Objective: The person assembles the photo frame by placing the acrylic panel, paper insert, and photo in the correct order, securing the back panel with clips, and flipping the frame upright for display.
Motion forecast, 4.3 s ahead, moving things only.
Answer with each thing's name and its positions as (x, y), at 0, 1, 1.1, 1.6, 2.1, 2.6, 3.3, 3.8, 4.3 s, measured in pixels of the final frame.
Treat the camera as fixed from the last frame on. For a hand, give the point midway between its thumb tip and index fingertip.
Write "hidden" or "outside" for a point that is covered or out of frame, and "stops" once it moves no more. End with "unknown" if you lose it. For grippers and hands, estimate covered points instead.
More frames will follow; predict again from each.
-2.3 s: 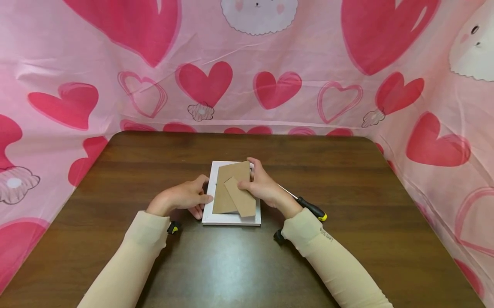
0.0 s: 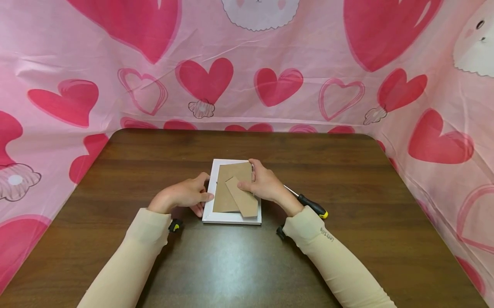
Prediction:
right hand: (243, 172) (244, 172) (244, 173) (241, 178) (240, 178) (240, 179) (242, 176) (284, 175) (306, 198)

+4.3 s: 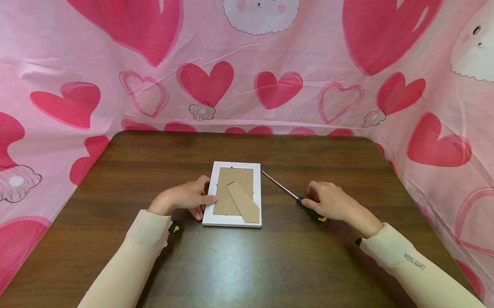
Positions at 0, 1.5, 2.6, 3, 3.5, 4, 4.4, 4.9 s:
screwdriver with black and yellow handle: (297, 198) (304, 188) (279, 174) (273, 171) (266, 171) (257, 171) (271, 169) (287, 174)
right hand: (306, 200) (307, 194) (286, 173) (280, 170) (273, 166) (260, 162) (274, 167) (292, 177)

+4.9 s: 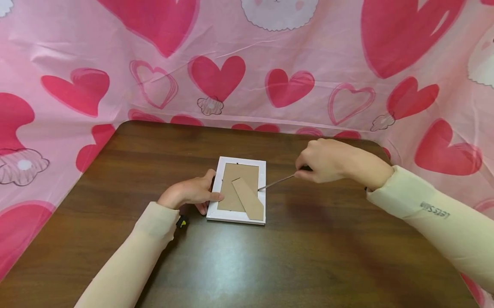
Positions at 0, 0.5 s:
screwdriver with black and yellow handle: (296, 175) (309, 189)
right hand: (302, 178) (310, 194)

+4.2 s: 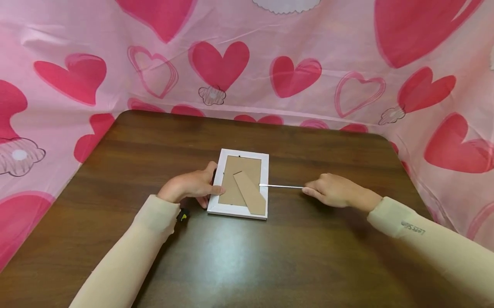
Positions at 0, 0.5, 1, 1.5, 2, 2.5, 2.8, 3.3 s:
screwdriver with black and yellow handle: (306, 187) (306, 188) (306, 184) (303, 179) (301, 176) (296, 174) stops
right hand: (310, 196) (309, 196) (310, 192) (310, 188) (308, 182) (305, 179) (302, 176) (300, 174)

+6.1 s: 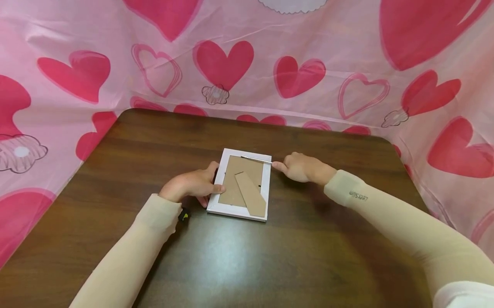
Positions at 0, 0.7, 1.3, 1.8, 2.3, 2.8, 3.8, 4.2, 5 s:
screwdriver with black and yellow handle: (278, 164) (279, 165) (277, 165) (277, 166) (277, 169) (277, 171) (279, 163) (276, 163) (256, 156)
right hand: (280, 171) (284, 171) (279, 170) (280, 173) (284, 172) (283, 176) (282, 167) (275, 166) (261, 153)

